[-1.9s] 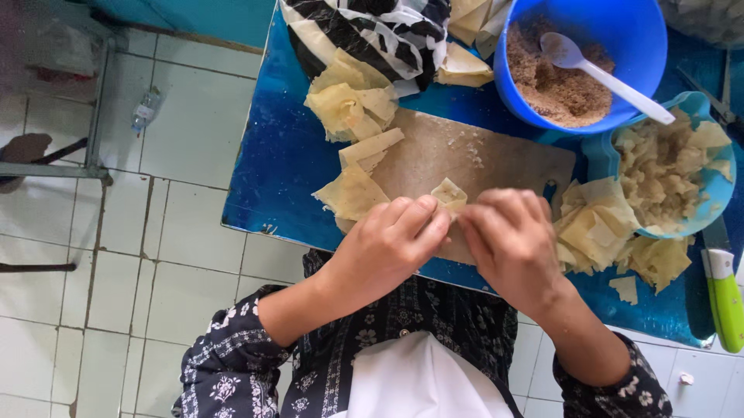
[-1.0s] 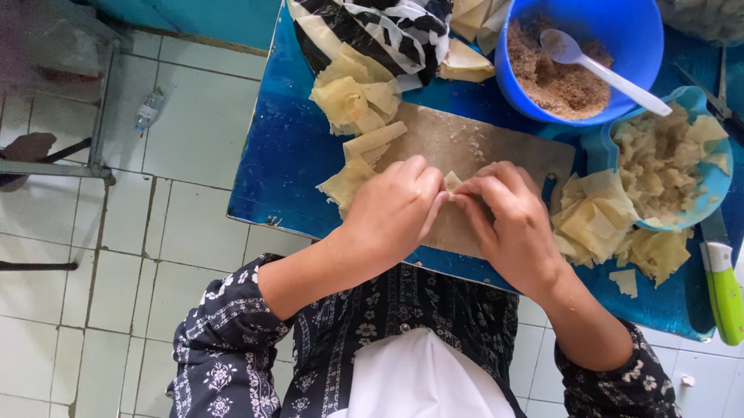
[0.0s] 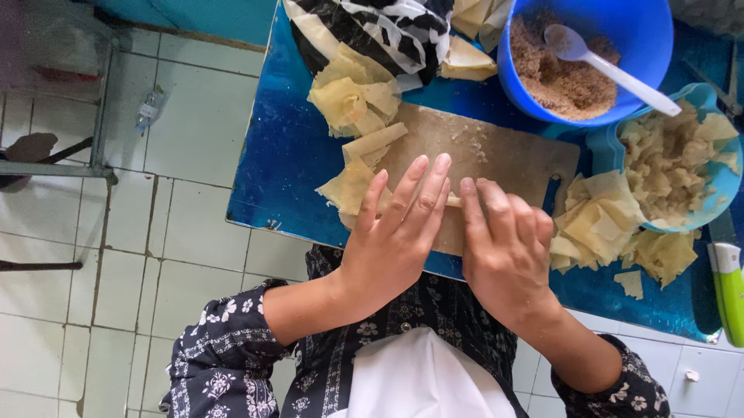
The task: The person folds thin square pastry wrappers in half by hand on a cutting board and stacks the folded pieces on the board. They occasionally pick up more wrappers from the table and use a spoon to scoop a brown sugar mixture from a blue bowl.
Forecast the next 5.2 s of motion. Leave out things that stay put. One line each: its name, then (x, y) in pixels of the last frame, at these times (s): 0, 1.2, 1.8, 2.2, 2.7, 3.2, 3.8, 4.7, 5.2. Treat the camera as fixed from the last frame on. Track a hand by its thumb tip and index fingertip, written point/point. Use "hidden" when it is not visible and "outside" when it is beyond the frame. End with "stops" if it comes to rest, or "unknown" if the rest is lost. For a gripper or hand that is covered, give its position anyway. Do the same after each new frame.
thin pale yellow pastry wrapper: (348, 189) (348, 189) (371, 186) (467, 200) (484, 208) (490, 204) (470, 202) stops
white plastic spoon: (610, 71) (610, 71) (610, 71) (610, 71) (602, 73) (591, 51) (625, 80) (623, 104) (624, 105)
left hand: (421, 224)/(438, 180) (340, 175)/(326, 163) (350, 186)/(348, 173) (422, 205)/(413, 184) (442, 200)/(433, 192) (439, 210)/(440, 195) (429, 199)/(433, 183) (424, 203)/(427, 176) (421, 204)/(425, 175)
right hand: (473, 225)/(468, 188) (597, 58)/(604, 27) (420, 224)/(409, 207) (499, 241)/(487, 204) (632, 91)/(665, 64) (632, 32)/(599, 42) (690, 66)/(645, 82) (694, 86)/(649, 106) (697, 93)/(653, 112)

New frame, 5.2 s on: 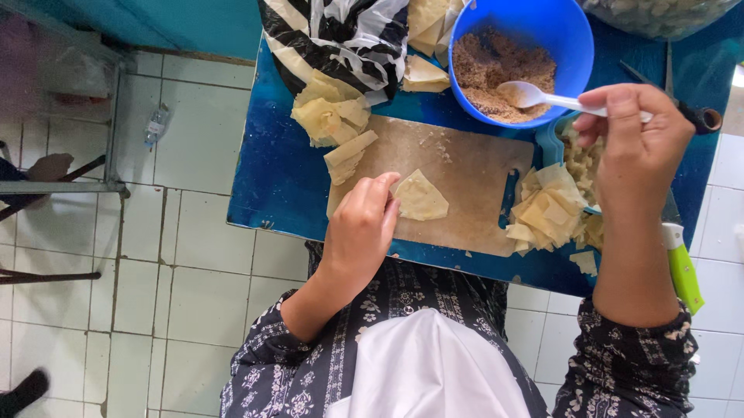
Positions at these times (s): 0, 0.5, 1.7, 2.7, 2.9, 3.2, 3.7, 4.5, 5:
white plastic spoon: (572, 103) (569, 110) (447, 227) (534, 88) stops
left hand: (396, 201)/(396, 176) (399, 201)/(399, 173) (402, 195)/(398, 164) (409, 207)/(405, 198) (410, 207)/(406, 197) (404, 215)/(416, 188) (399, 227)/(415, 195) (411, 211)/(410, 201) (398, 212)/(408, 198)
right hand: (625, 92)/(593, 109) (617, 100)/(588, 117) (464, 271)/(459, 253) (443, 211)/(449, 205) (444, 209)/(444, 192) (425, 208)/(429, 193) (439, 231)/(432, 206) (430, 210)/(432, 202) (429, 215)/(426, 201)

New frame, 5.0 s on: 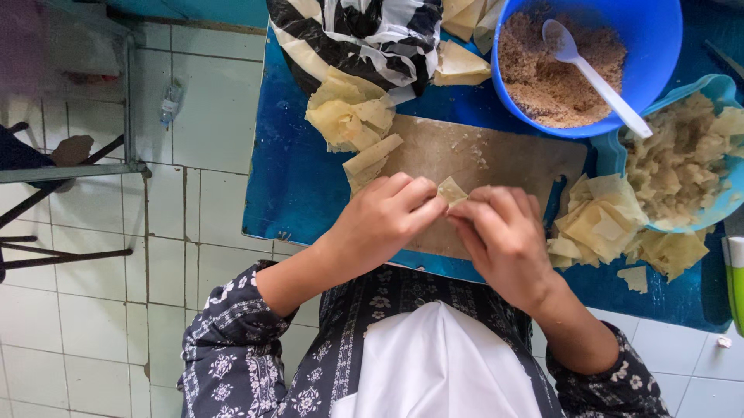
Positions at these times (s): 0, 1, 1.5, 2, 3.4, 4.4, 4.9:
thin pale yellow pastry wrapper: (451, 195) (442, 211) (439, 190) (518, 166) (457, 230) (491, 230) (493, 234)
left hand: (425, 220)/(437, 206) (425, 238)/(435, 211) (410, 196)/(399, 146) (386, 198)/(369, 158) (453, 241)/(441, 175) (486, 240)/(481, 174) (487, 244)/(484, 178)
right hand: (459, 221)/(457, 208) (455, 230)/(450, 214) (446, 205)/(448, 181) (527, 179)/(527, 157) (665, 203)/(656, 192) (653, 196)/(649, 174) (658, 182)/(651, 160)

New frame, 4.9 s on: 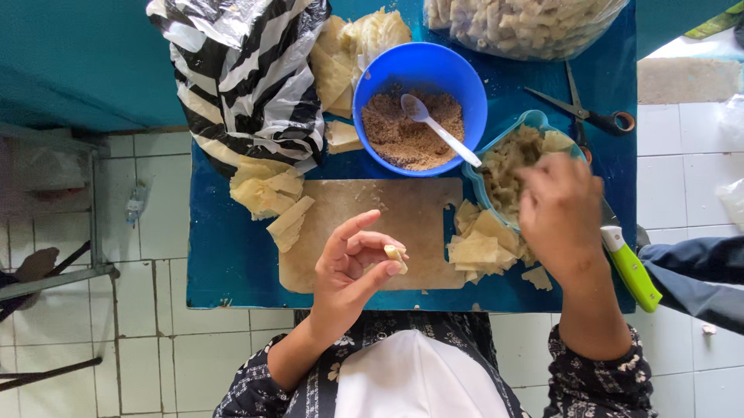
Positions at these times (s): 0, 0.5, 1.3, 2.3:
thin pale yellow pastry wrapper: (395, 258) (395, 257) (409, 285) (400, 303)
left hand: (394, 267)/(376, 214) (393, 266)/(375, 212) (401, 293)/(388, 235) (397, 311)/(379, 255)
right hand: (526, 191)/(516, 175) (538, 181)/(524, 167) (443, 286)/(417, 277) (408, 311)/(450, 281)

